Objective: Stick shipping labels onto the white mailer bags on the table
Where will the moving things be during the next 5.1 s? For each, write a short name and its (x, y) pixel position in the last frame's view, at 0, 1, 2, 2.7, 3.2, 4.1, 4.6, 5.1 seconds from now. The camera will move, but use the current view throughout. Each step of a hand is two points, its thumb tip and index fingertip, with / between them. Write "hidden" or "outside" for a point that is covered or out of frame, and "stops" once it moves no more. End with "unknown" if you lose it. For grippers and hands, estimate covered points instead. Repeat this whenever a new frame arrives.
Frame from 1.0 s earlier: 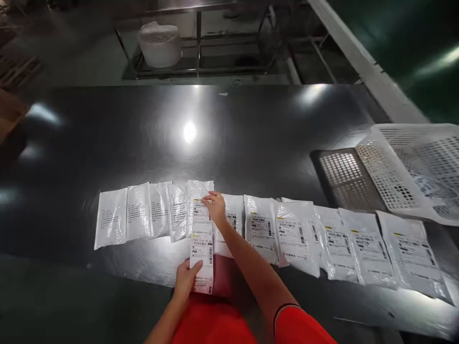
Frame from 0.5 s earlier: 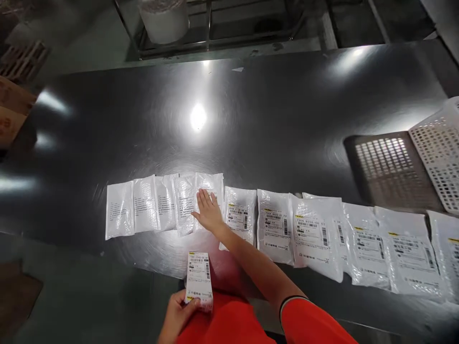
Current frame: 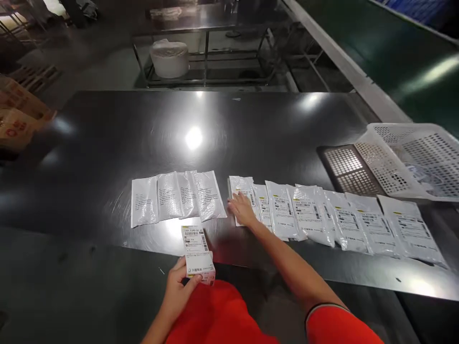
strip of shipping labels: (196, 250) (220, 231) (177, 261) (192, 226) (201, 242) (182, 238) (158, 256) (170, 230)
left hand: (201, 272)/(205, 265) (223, 239)/(225, 246) (171, 292)/(179, 293) (189, 216)/(193, 223) (202, 247)/(204, 254) (182, 250)/(187, 253) (154, 259)/(162, 242) unknown
right hand: (227, 204)/(224, 200) (205, 182)/(205, 184) (189, 218)/(185, 216) (191, 199)/(190, 201) (186, 185)/(185, 177) (194, 214)/(189, 211) (157, 242)/(158, 238) (166, 185)/(166, 188)

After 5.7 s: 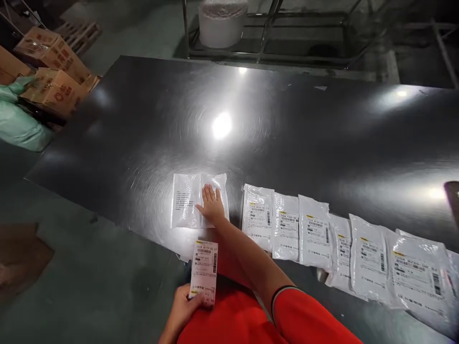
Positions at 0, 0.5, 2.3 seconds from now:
strip of shipping labels: (204, 272) (186, 268) (160, 267)
white mailer bag: (214, 198) (228, 234) (227, 237)
left hand: (206, 294)/(207, 299) (184, 293)/(190, 291) (152, 295)/(161, 285)
right hand: (195, 203)/(201, 188) (208, 232)/(204, 225) (163, 243)/(165, 232)

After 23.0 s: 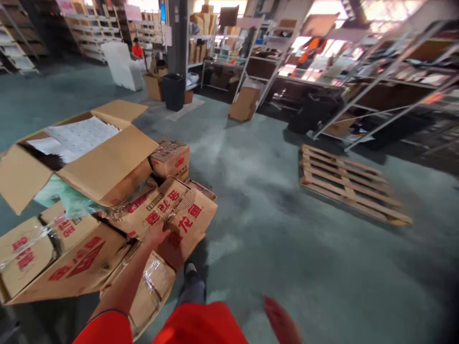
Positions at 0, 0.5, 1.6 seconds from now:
cardboard box with red print: (171, 218) (174, 218) (186, 224)
left hand: (168, 230)/(165, 226) (169, 236)/(167, 235) (223, 284)/(214, 274)
right hand: (256, 299)/(253, 297) (173, 220)/(171, 216) (192, 232)/(193, 231)

